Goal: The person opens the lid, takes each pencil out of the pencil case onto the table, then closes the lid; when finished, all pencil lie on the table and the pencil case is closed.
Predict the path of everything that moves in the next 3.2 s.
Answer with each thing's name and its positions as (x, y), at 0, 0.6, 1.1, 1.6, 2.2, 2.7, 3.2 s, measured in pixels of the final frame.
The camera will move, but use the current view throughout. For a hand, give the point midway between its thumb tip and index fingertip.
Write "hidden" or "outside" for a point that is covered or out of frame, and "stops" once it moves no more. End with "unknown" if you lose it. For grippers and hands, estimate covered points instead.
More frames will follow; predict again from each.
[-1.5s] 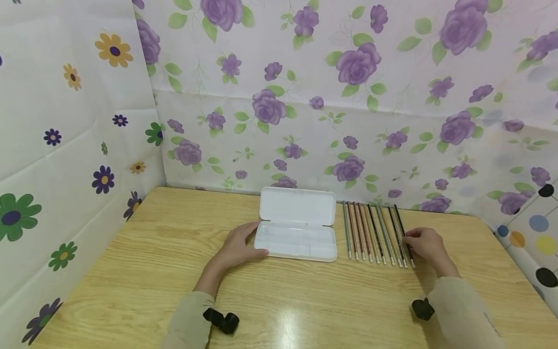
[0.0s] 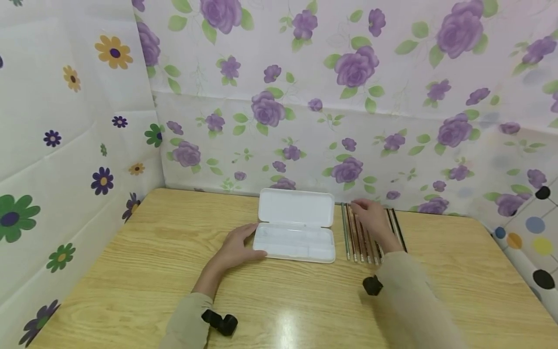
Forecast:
white plastic pencil case: (296, 226) (296, 227) (295, 229) (293, 241) (292, 241) (291, 241) hidden
right hand: (347, 201) (325, 193) (321, 202) (310, 225) (304, 242) (304, 248) unknown

